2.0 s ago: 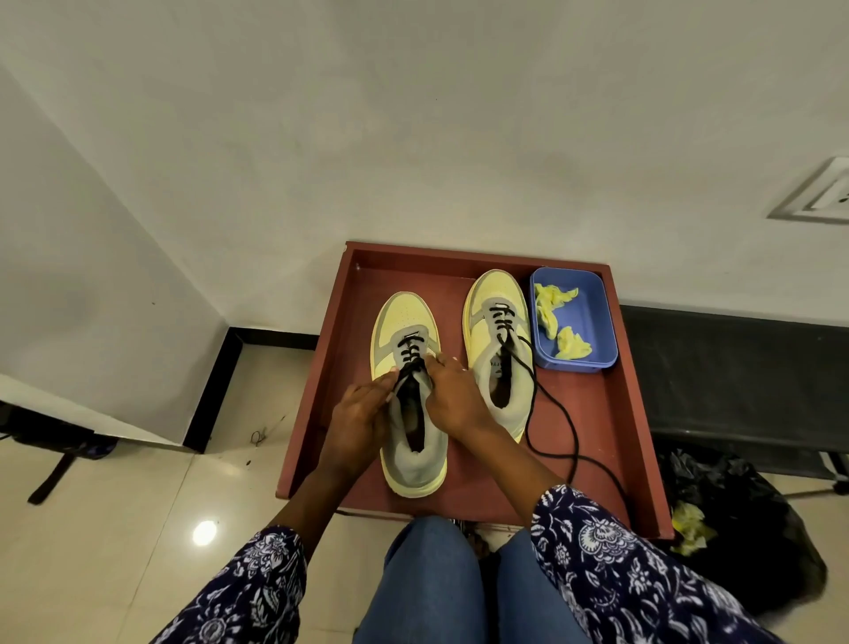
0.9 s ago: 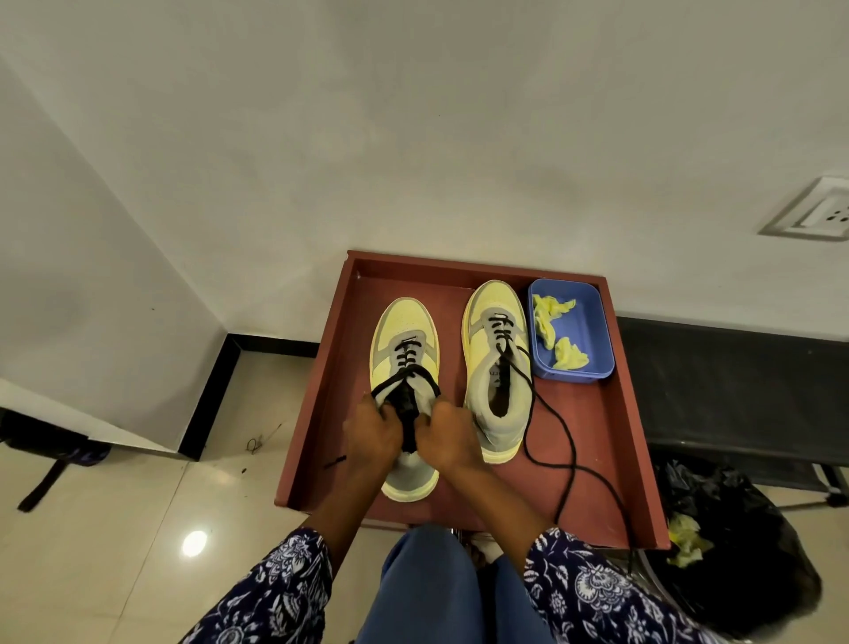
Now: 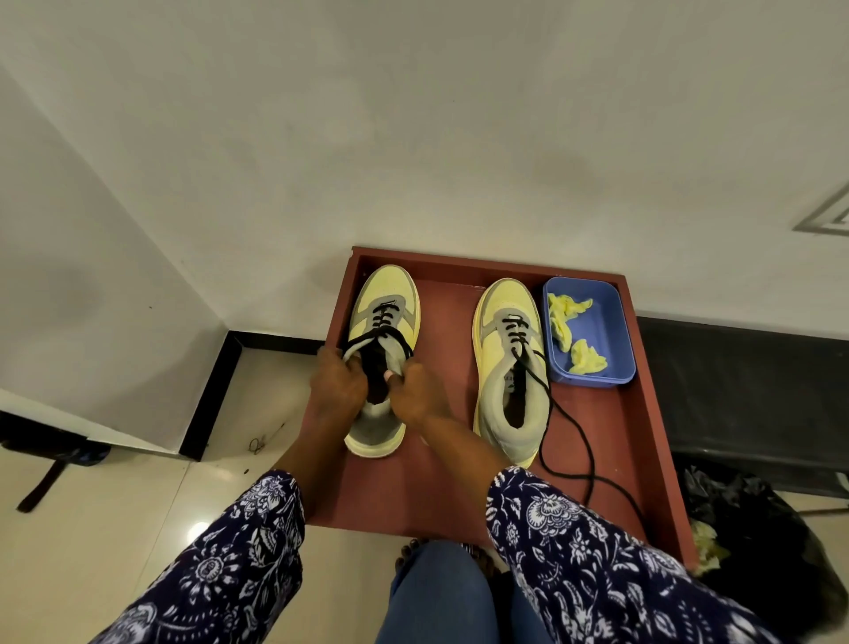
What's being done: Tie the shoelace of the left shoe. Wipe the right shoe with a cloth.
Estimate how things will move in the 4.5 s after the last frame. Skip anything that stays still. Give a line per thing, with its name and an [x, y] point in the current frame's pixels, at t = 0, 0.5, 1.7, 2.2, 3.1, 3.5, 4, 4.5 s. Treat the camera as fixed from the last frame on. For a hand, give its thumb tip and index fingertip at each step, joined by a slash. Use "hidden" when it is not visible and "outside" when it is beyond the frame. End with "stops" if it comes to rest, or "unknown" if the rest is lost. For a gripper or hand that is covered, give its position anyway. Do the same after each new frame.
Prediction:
yellow and grey sneaker: [511, 370] [511, 370] [512, 376] [515, 372] [502, 392] [501, 393] [505, 392] [513, 397]
left hand: [353, 354]/[343, 355] [374, 359]/[359, 367] [466, 392]/[465, 387] [509, 398]/[492, 411] [483, 429]/[481, 437] [482, 432]/[479, 436] [477, 431]/[471, 434] [571, 365]/[576, 345]
right hand: [388, 370]/[398, 375] [390, 373]/[416, 362] [517, 352]/[519, 378] [534, 408]/[536, 414] [521, 426]/[525, 407] [518, 426]/[519, 407] [525, 430]/[531, 408] [580, 355]/[582, 348]

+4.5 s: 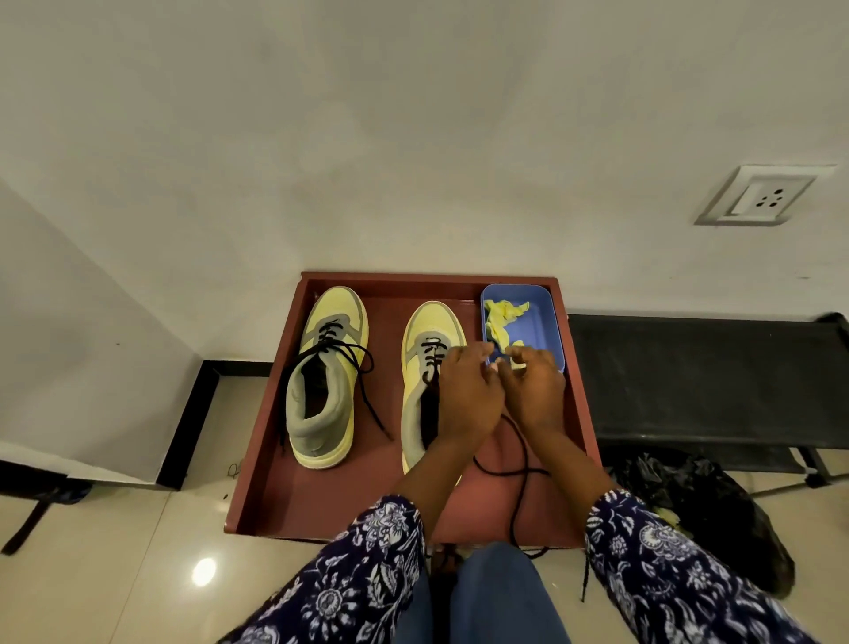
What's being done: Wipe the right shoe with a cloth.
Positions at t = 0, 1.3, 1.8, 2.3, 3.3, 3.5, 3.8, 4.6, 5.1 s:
crumpled yellow cloth: [515, 356] [495, 346] [451, 358] [436, 393] [464, 448] [463, 450] [449, 468] [455, 458] [461, 461]
left hand: [485, 365]/[491, 346] [483, 356]/[492, 349] [442, 370]/[446, 355] [430, 414]/[434, 406] [439, 442]/[443, 425] stops
right hand: [503, 355]/[508, 348] [510, 343]/[499, 346] [456, 361]/[454, 351] [435, 398]/[432, 385] [467, 447]/[466, 434] [468, 445]/[469, 431] [447, 475]/[449, 462] [461, 464]/[460, 448] [461, 480]/[454, 454]

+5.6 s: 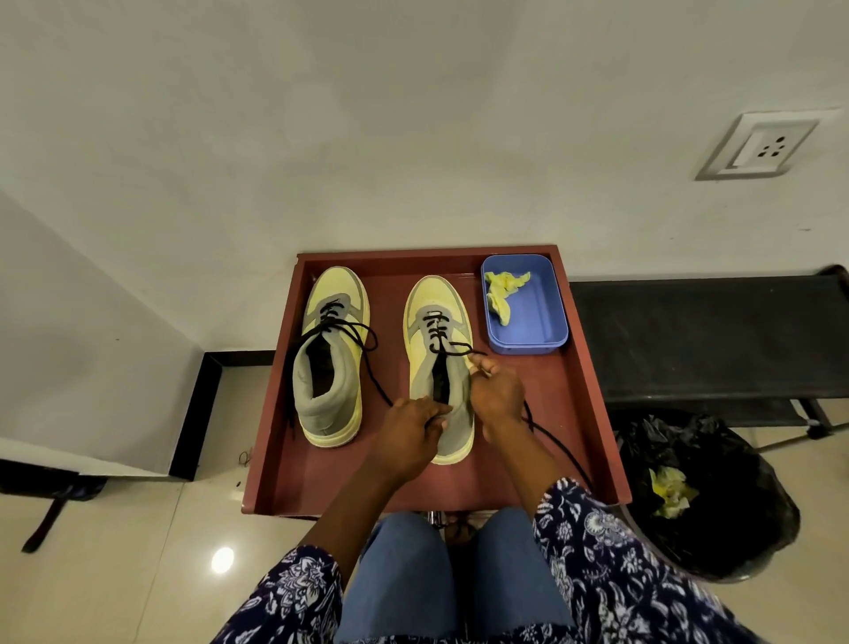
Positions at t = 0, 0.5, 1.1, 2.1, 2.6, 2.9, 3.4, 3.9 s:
crumpled yellow cloth: [472, 368] [474, 397] [474, 424] [464, 417] [464, 400] [466, 445] [487, 348] [462, 390]
left hand: [442, 412]/[451, 399] [441, 413]/[451, 398] [442, 407]/[448, 392] [413, 424]/[428, 406] [411, 439]/[423, 428] [410, 413]/[413, 408] [410, 384]/[415, 346] [418, 382]/[430, 350]
right hand: [476, 377]/[469, 359] [478, 399]/[473, 387] [476, 436]/[467, 429] [464, 434]/[461, 413] [465, 413]/[455, 397] [465, 442]/[455, 425] [490, 350]/[482, 336] [470, 393]/[458, 373]

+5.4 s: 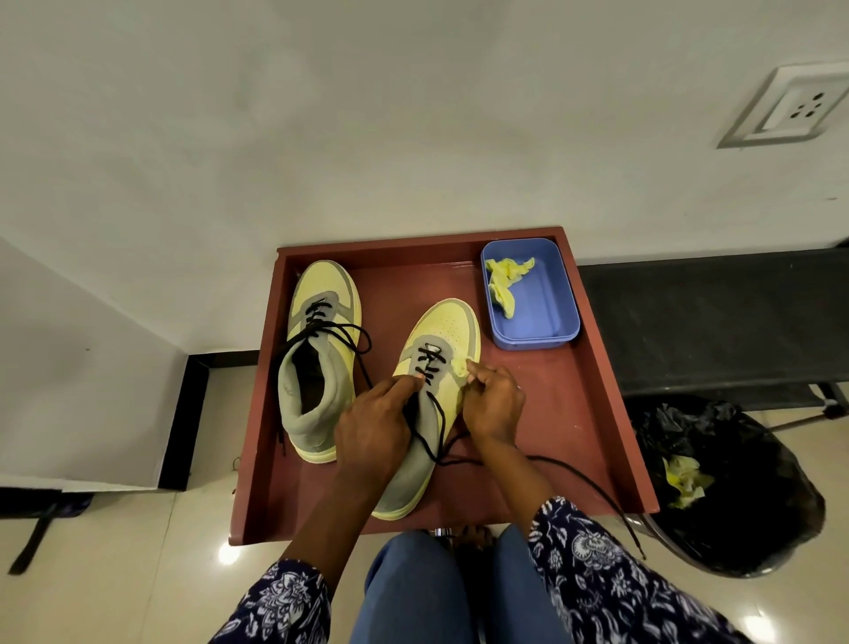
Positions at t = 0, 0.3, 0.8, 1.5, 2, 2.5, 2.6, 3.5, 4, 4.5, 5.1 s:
yellow and grey sneaker: [426, 402] [425, 403] [425, 403] [422, 401] [424, 401] [422, 401] [423, 401] [428, 439] [446, 438] [451, 436] [450, 447]
crumpled yellow cloth: [462, 369] [456, 380] [467, 376] [470, 330] [462, 407] [472, 341] [471, 356] [505, 363] [511, 420] [488, 372] [513, 387]
left hand: [398, 403]/[417, 380] [395, 405]/[414, 381] [396, 403]/[417, 379] [398, 402]/[416, 381] [399, 401]/[415, 382] [399, 403]/[416, 384] [401, 400]/[416, 383] [393, 439]/[424, 425] [416, 427]/[444, 420] [423, 428]/[449, 421] [420, 443]/[451, 432]
right hand: [478, 380]/[471, 360] [465, 389]/[454, 366] [476, 385]/[469, 366] [479, 345]/[472, 323] [470, 413]/[467, 389] [469, 366]/[472, 338] [471, 382]/[471, 354] [517, 375]/[508, 353] [519, 415]/[523, 398] [501, 398]/[487, 368] [533, 392]/[520, 360]

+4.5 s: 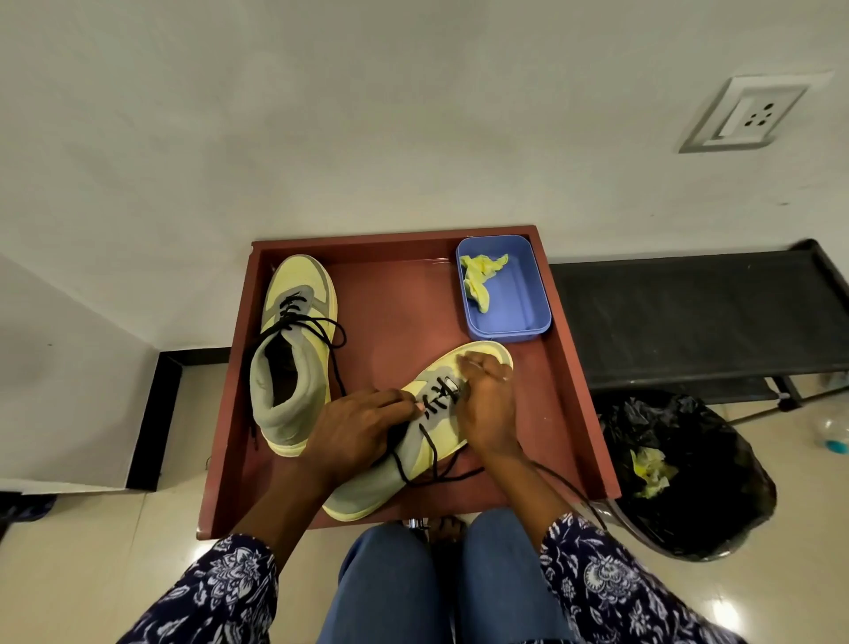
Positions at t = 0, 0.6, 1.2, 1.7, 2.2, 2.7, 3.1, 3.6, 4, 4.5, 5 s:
yellow and grey sneaker: [422, 426] [420, 437] [417, 434] stops
crumpled yellow cloth: [460, 365] [485, 380] [509, 371] [445, 377] [479, 368] [417, 394] [458, 365] [405, 395] [454, 369] [505, 401] [482, 395]
left hand: [394, 418]/[421, 412] [391, 434]/[421, 423] [371, 425]/[369, 417] [363, 419]/[363, 408] [363, 423]/[363, 409] stops
right hand: [473, 391]/[460, 361] [504, 384]/[492, 353] [522, 370]/[515, 361] [457, 376]/[443, 373] [489, 360]/[474, 361] [407, 377]/[406, 380] [466, 356]/[451, 358] [423, 399]/[405, 384] [475, 382]/[450, 359] [514, 408]/[505, 385] [495, 405]/[486, 383]

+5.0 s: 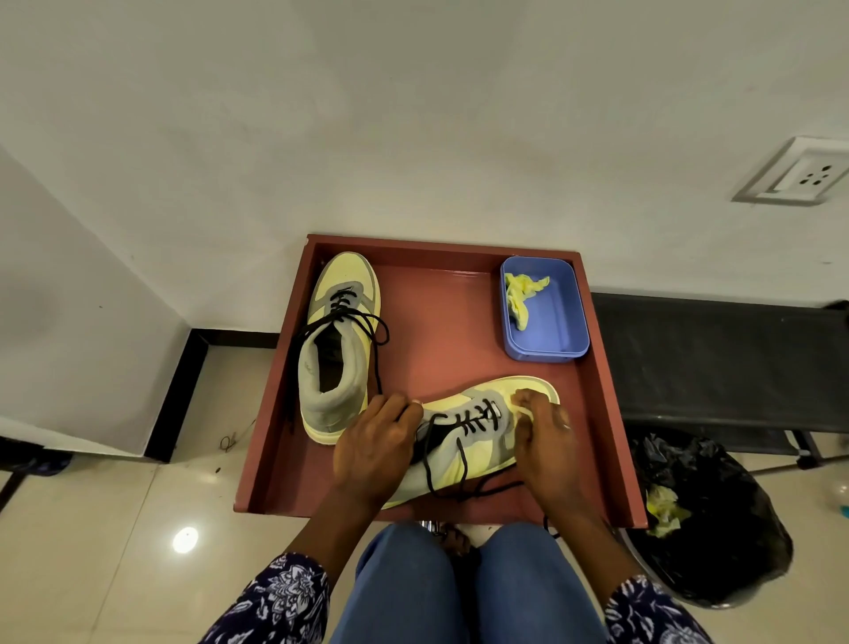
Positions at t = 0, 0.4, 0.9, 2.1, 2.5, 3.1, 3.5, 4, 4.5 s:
crumpled yellow cloth: [519, 409] [539, 381] [458, 391] [519, 401] [541, 414] [544, 433] [485, 471] [487, 467] [564, 440]
left hand: [407, 419]/[410, 410] [409, 417]/[411, 414] [408, 417]/[409, 414] [406, 416]/[407, 412] [406, 416]/[407, 414] [406, 416]/[406, 415] [409, 415]/[406, 419] [408, 428]/[408, 429] [426, 404]/[426, 404]
right hand: [531, 420]/[523, 398] [550, 387]/[543, 366] [456, 375]/[442, 374] [530, 411]/[523, 389] [552, 426]/[537, 403] [545, 442]/[548, 426] [488, 473]/[495, 461] [495, 467]/[496, 456] [572, 441]/[573, 430]

